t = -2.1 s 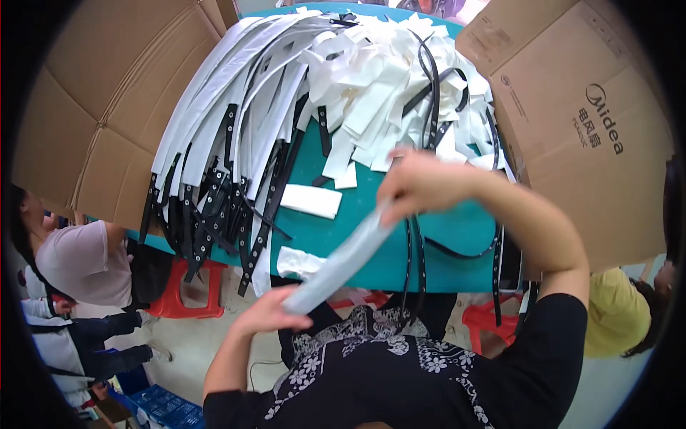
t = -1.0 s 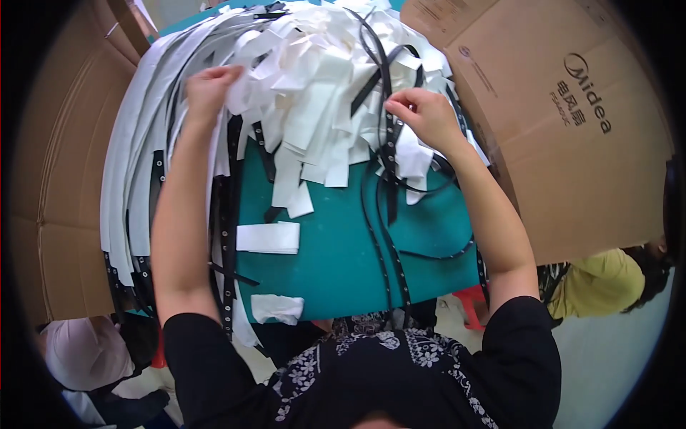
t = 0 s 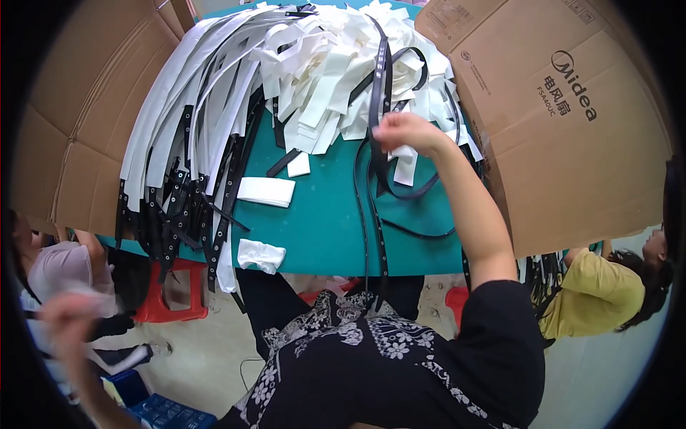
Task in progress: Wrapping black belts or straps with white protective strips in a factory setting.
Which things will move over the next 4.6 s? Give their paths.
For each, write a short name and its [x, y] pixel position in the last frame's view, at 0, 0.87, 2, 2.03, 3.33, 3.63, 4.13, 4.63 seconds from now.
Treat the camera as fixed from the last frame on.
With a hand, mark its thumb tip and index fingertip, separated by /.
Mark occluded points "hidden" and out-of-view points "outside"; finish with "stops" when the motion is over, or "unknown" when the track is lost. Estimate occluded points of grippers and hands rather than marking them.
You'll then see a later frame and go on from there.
white protective sleeve: hidden hidden [315, 281] [315, 281] [312, 274] [316, 285] [305, 274] [306, 255]
black belt with eyelets: [378, 161] [334, 204] [353, 248] [351, 251] [350, 257] [415, 228] [345, 248] [350, 231]
right hand: [376, 137]/[385, 142] [313, 170]/[342, 167] [366, 258]/[363, 253] [367, 261]/[365, 255] [365, 259]/[371, 249] [344, 277]/[349, 266] [360, 250]/[365, 240] [366, 236]/[376, 224]

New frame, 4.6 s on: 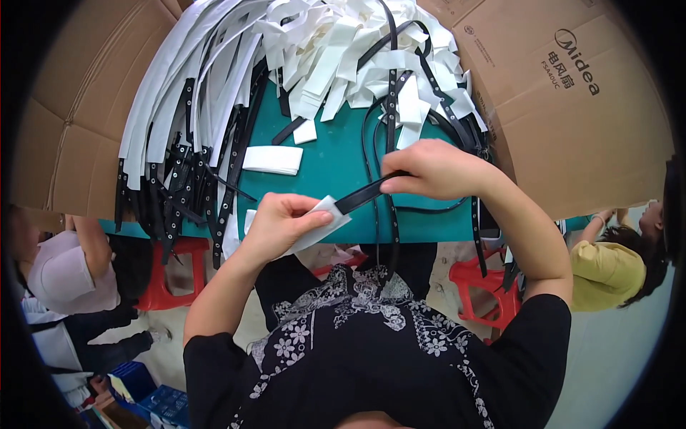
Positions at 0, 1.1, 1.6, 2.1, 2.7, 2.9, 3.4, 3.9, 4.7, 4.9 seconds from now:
white protective sleeve: [319, 223] [333, 218] [315, 233] [293, 250] [314, 237] [297, 243] [179, 42] hidden hidden hidden
black belt with eyelets: [370, 191] [361, 196] [349, 205] [346, 215] [332, 215] [319, 216] [179, 42] hidden hidden hidden
white protective sleeve: hidden hidden hidden hidden hidden hidden hidden hidden [260, 73] [293, 110]
black belt with eyelets: [392, 80] [392, 80] [392, 80] [392, 80] [392, 80] [392, 80] [392, 80] [374, 12] [394, 75] [394, 77]
left hand: [330, 216]/[331, 213] [333, 210]/[337, 204] [314, 223]/[317, 215] [295, 239]/[297, 231] [310, 226]/[313, 215] [305, 229]/[292, 201] [119, 194]/[120, 188] [251, 64]/[245, 58] [240, 109]/[237, 106] [263, 164]/[269, 156]
right hand: [384, 198]/[392, 186] [368, 204]/[375, 188] [366, 209]/[371, 195] [379, 209]/[382, 197] [346, 219]/[350, 202] [311, 242]/[322, 225] outside [375, 34]/[381, 34] [399, 138]/[392, 135] [396, 140]/[396, 138]

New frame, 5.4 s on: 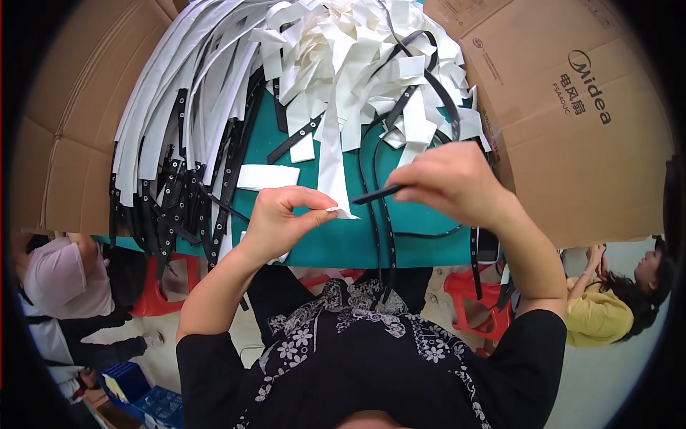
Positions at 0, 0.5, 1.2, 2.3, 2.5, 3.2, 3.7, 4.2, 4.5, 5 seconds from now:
white protective sleeve: [331, 150] [339, 158] [347, 158] [309, 230] [280, 281] [318, 256] [323, 242] [327, 240] [325, 242] [315, 266]
black belt with eyelets: [450, 110] [461, 128] [452, 123] [451, 96] [431, 124] [414, 121] [409, 111] [376, 185] [382, 193] [350, 236]
left hand: [331, 214]/[332, 207] [344, 217]/[343, 210] [362, 215]/[358, 207] [159, 350]/[148, 334] [237, 331]/[208, 291] [334, 224]/[344, 229] [322, 234]/[329, 232] [328, 231]/[329, 228] [325, 236]/[325, 231] [312, 254]/[316, 248]
right hand: [404, 194]/[404, 179] [404, 222]/[414, 218] [377, 222]/[389, 211] [428, 173]/[435, 168] [337, 232]/[348, 218] [355, 219]/[366, 209] [379, 195]/[382, 185] [386, 184]/[387, 173] [396, 186]/[397, 174] [372, 223]/[371, 215]

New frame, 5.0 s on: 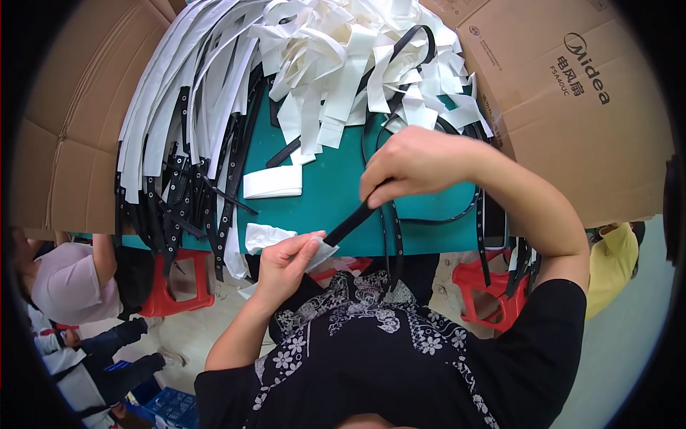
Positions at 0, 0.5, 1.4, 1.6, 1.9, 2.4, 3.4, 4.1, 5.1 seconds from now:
white protective sleeve: [320, 254] [302, 264] [279, 268] [268, 278] [256, 283] [130, 57] hidden hidden hidden
black belt with eyelets: [354, 220] [344, 229] [295, 241] [282, 248] [243, 259] [130, 57] hidden hidden hidden
white protective sleeve: hidden hidden hidden hidden hidden hidden [310, 124] [325, 123] [345, 134]
black belt with eyelets: [383, 225] [383, 225] [383, 225] [383, 225] [383, 225] [383, 225] [385, 204] [393, 153] [384, 155]
left hand: [317, 241]/[321, 236] [299, 250]/[303, 244] [278, 256]/[276, 251] [272, 260]/[268, 253] [255, 279]/[239, 227] [110, 114]/[112, 116] [274, 231]/[262, 212] [327, 140]/[323, 148] [352, 169]/[351, 177]
right hand: [376, 206]/[374, 199] [383, 202]/[386, 192] [317, 235]/[321, 223] [287, 271]/[288, 239] [253, 272]/[262, 260] unknown

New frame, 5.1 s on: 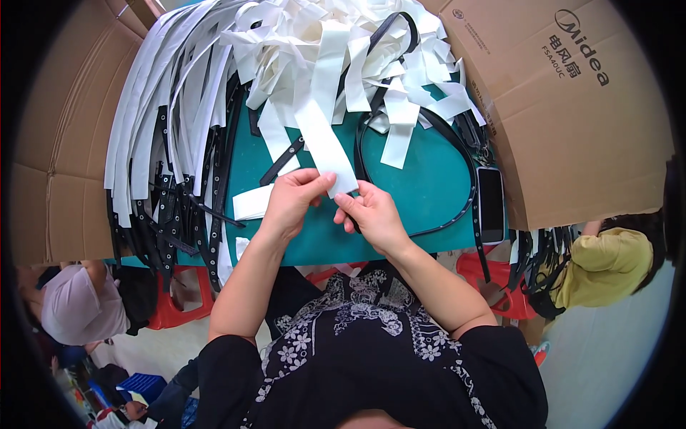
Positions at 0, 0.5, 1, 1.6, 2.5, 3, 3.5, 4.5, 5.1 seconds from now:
white protective sleeve: [322, 139] [304, 158] [249, 247] [296, 249] [252, 232] [209, 254] [200, 212] [239, 279] [268, 266]
black belt with eyelets: [360, 161] [372, 169] [367, 150] [334, 203] [274, 201] [315, 106] [281, 91] [316, 115] [309, 135]
left hand: [332, 175]/[333, 183] [308, 165]/[330, 167] [111, 342]/[108, 332] [292, 247]/[297, 248] [247, 226]/[248, 229] [206, 210]/[216, 222] [222, 246]/[222, 228] [184, 313]/[178, 306] [274, 244]/[275, 238]
right hand: [338, 195]/[334, 188] [347, 220]/[344, 218] [385, 194]/[390, 193] [344, 189]/[351, 178] [277, 196]/[292, 180] [201, 223]/[187, 155] [230, 134]/[242, 114] [264, 221]/[259, 212] [330, 147]/[313, 126]

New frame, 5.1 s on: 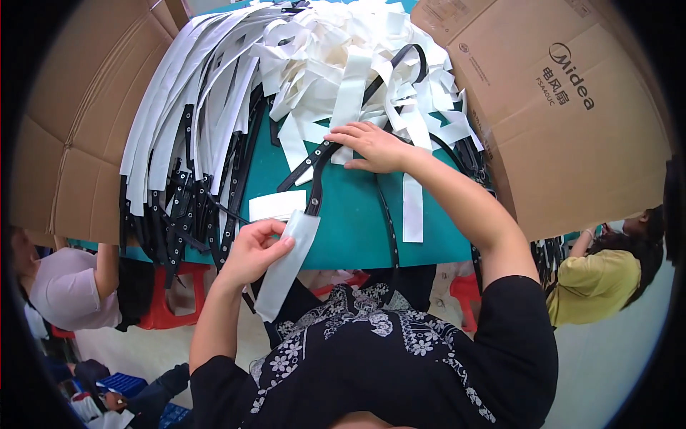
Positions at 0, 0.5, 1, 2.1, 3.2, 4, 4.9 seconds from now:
white protective sleeve: [286, 263] [263, 259] [279, 245] [253, 247] [277, 246] [282, 232] [168, 102]
black belt with eyelets: [327, 150] [317, 118] [356, 160] [325, 156] [290, 219] [300, 201] [168, 102]
left hand: [292, 244]/[292, 239] [260, 244]/[260, 239] [276, 230]/[279, 223] [235, 238]/[237, 241] [263, 235]/[262, 235] [264, 227]/[262, 230] [149, 225]/[145, 222]
right hand: [346, 162]/[331, 142] [372, 110]/[373, 102] [386, 112]/[388, 112] [352, 101]/[370, 103] [310, 189]/[346, 172] [305, 186]/[315, 168] outside

